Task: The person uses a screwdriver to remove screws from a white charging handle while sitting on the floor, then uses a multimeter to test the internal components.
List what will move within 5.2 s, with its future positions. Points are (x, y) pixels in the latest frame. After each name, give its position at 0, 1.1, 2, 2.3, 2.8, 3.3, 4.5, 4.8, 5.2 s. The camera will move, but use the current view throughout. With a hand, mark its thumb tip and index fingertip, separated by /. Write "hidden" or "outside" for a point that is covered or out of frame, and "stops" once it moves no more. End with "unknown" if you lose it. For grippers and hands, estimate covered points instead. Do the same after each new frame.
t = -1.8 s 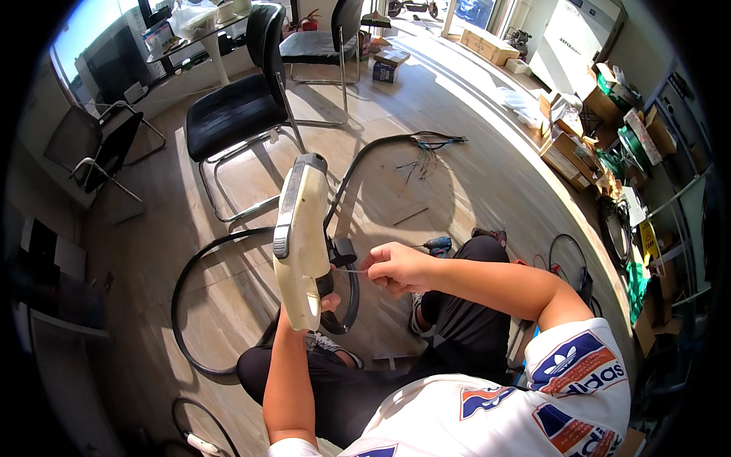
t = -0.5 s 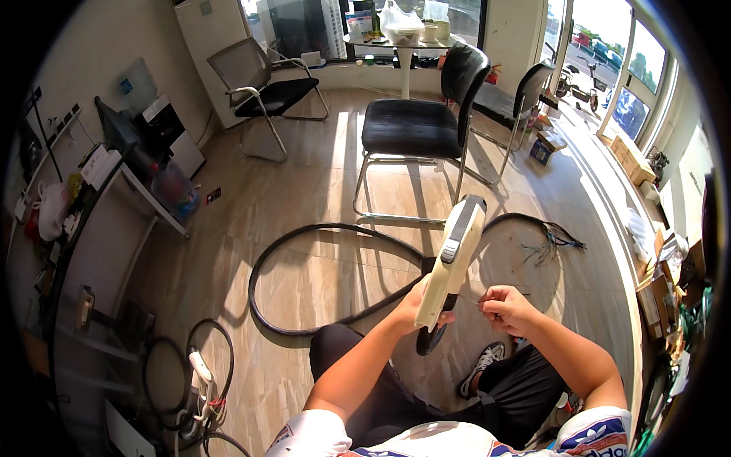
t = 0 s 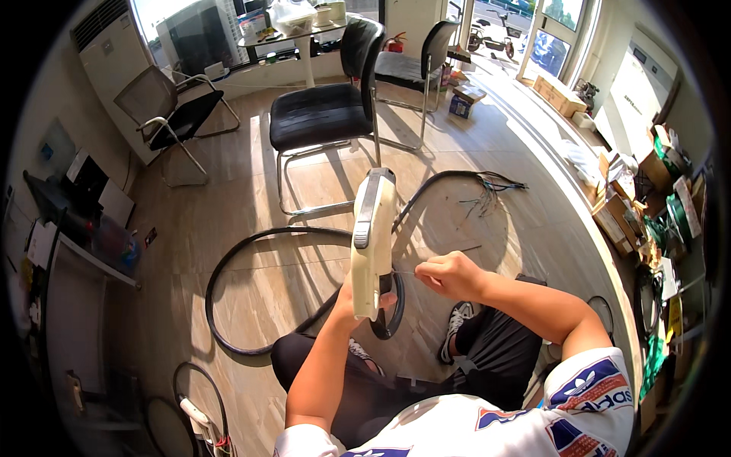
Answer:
white charging handle with black cable: (373, 240) (367, 237) (361, 237) (363, 241) (363, 238) (355, 238) (354, 239) (360, 240) (365, 242)
left hand: (396, 299)/(386, 269) (398, 298)/(383, 264) (393, 300)/(380, 267) (392, 305)/(382, 270) (393, 300)/(381, 265) (386, 298)/(373, 265) (385, 297)/(371, 264) (388, 299)/(375, 263) (391, 306)/(379, 268)

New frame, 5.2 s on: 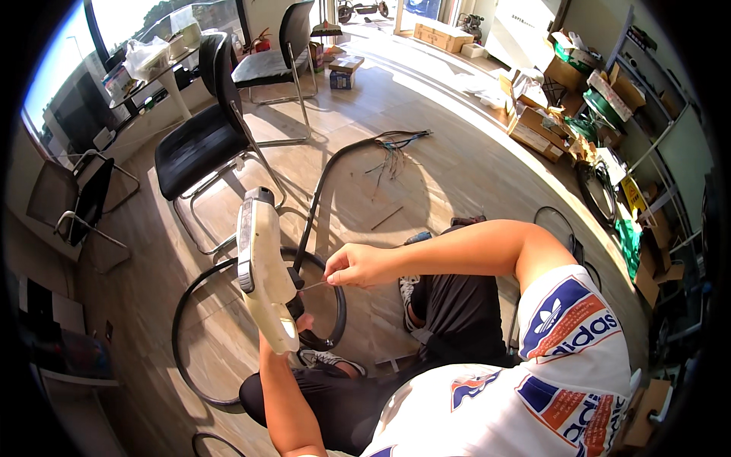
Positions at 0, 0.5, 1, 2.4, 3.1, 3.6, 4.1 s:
white charging handle with black cable: (264, 266) (266, 265) (269, 266) (266, 268) (230, 274) (229, 279) (219, 277)
yellow and black screwdriver: (326, 282) (329, 280) (331, 284) (326, 282) (322, 280) (302, 293) (301, 303)
left hand: (316, 317)/(290, 285) (318, 312)/(290, 282) (318, 317)/(295, 291) (319, 315)/(296, 289) (281, 306)/(268, 293) (280, 321)/(265, 301) (270, 335)/(248, 295)
right hand: (330, 282)/(328, 283) (336, 282)/(348, 277) (331, 283)/(349, 287) (329, 285)/(349, 280) (326, 284)/(327, 282) (312, 294)/(312, 291) (313, 309)/(313, 305)

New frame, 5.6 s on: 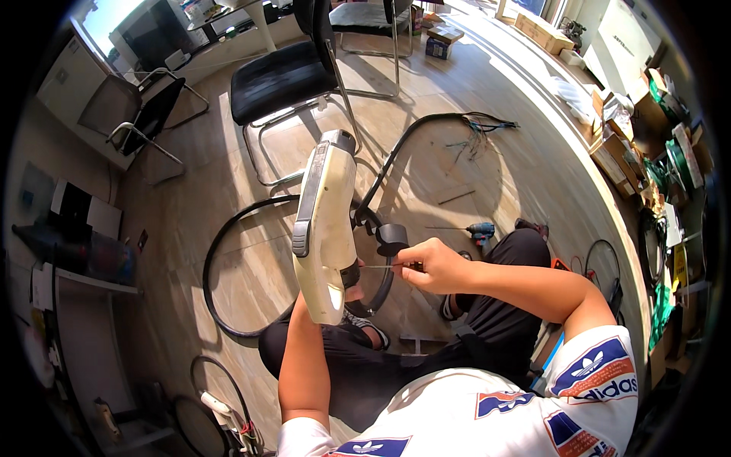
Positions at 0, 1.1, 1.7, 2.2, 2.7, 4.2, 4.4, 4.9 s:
white charging handle with black cable: (326, 223) (321, 223) (308, 220) stops
yellow and black screwdriver: (393, 266) (398, 258) (392, 249) (392, 254) (393, 254) (394, 252) (396, 248) (391, 252)
left hand: (365, 292)/(354, 255) (364, 285)/(347, 243) stops
right hand: (398, 272)/(398, 270) (401, 257)/(403, 249) (402, 252)/(403, 243) (400, 258)/(404, 254) (399, 256)/(406, 252) (398, 247)/(407, 258) (396, 240)/(408, 255) (397, 253)/(409, 255)

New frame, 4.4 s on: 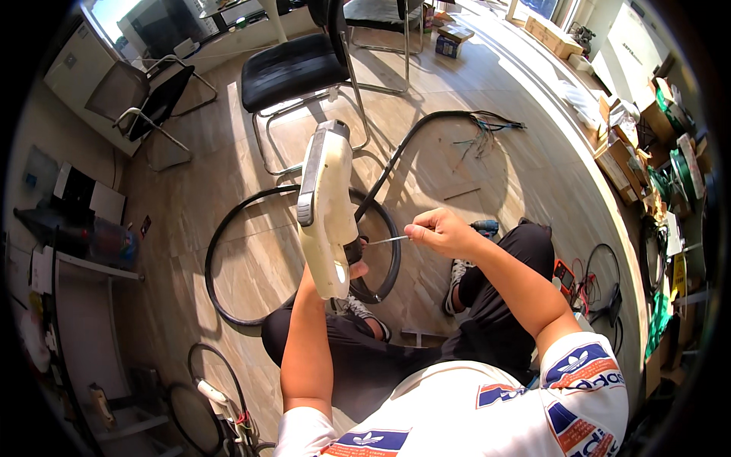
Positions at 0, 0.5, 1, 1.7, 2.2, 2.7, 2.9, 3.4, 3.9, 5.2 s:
yellow and black screwdriver: (404, 238) (399, 241) (397, 245) (395, 253) (394, 248) (393, 239) (386, 237) stops
right hand: (405, 230)/(416, 245) (405, 242)/(416, 244) (397, 255)/(401, 248) (400, 262)/(399, 265) (398, 253)/(408, 249) (404, 247)/(409, 240) (400, 244)/(399, 239) (392, 248)/(408, 247) (394, 253)/(405, 247) (386, 245)/(405, 244)

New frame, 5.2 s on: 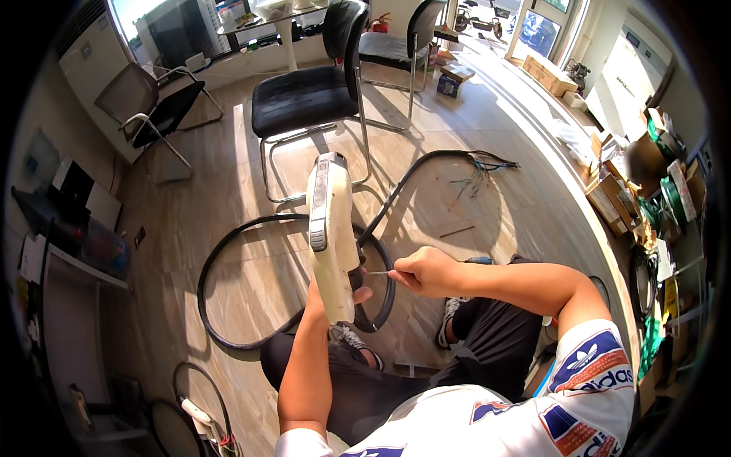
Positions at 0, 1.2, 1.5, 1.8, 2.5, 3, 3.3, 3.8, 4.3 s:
left hand: (372, 294)/(356, 263) (364, 289)/(349, 261) (365, 294)/(350, 266) (367, 293)/(351, 263) (365, 294)/(351, 266) (365, 288)/(349, 261) (365, 292)/(349, 264) (366, 280)/(346, 255) (366, 281)/(349, 262)
right hand: (391, 277)/(408, 276) (396, 276)/(407, 271) (389, 273)/(396, 279) (391, 267)/(401, 274) (389, 270)/(400, 283) (391, 272)/(405, 268) (388, 273)/(404, 278) (390, 265)/(396, 258) (389, 268)/(404, 265)

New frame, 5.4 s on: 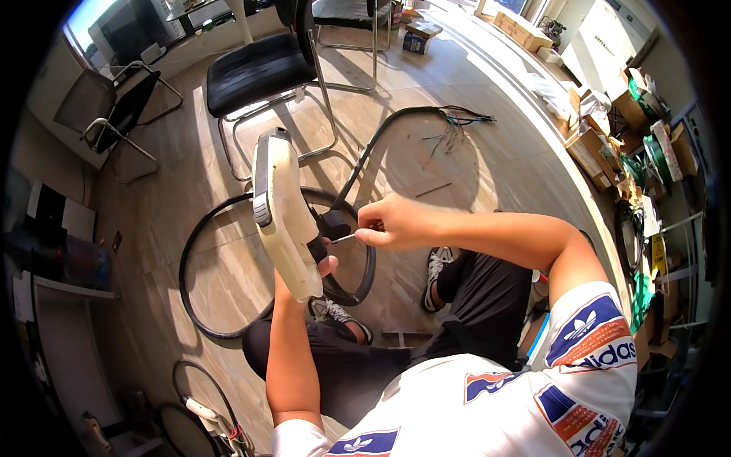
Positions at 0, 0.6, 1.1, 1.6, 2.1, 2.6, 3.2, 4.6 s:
white charging handle with black cable: (284, 211) (285, 215) (282, 214) (261, 219) (272, 215) (276, 217) (288, 227) (280, 242)
yellow and black screwdriver: (355, 234) (353, 241) (351, 242) (352, 243) (341, 248) (341, 251) (359, 246) (347, 243)
left hand: (337, 259)/(316, 234) (334, 265)/(316, 240) (334, 263)/(315, 237) (322, 265)/(303, 245) (332, 268)/(315, 249) (333, 270)/(316, 253) (343, 268)/(324, 250) (332, 262)/(318, 247)
right hand: (360, 239)/(369, 234) (359, 245)/(379, 242) (354, 242)/(364, 243) (365, 246)/(376, 244) (364, 250)/(360, 242) (356, 258)/(369, 256) (371, 243)/(384, 239) (365, 249)/(383, 241)

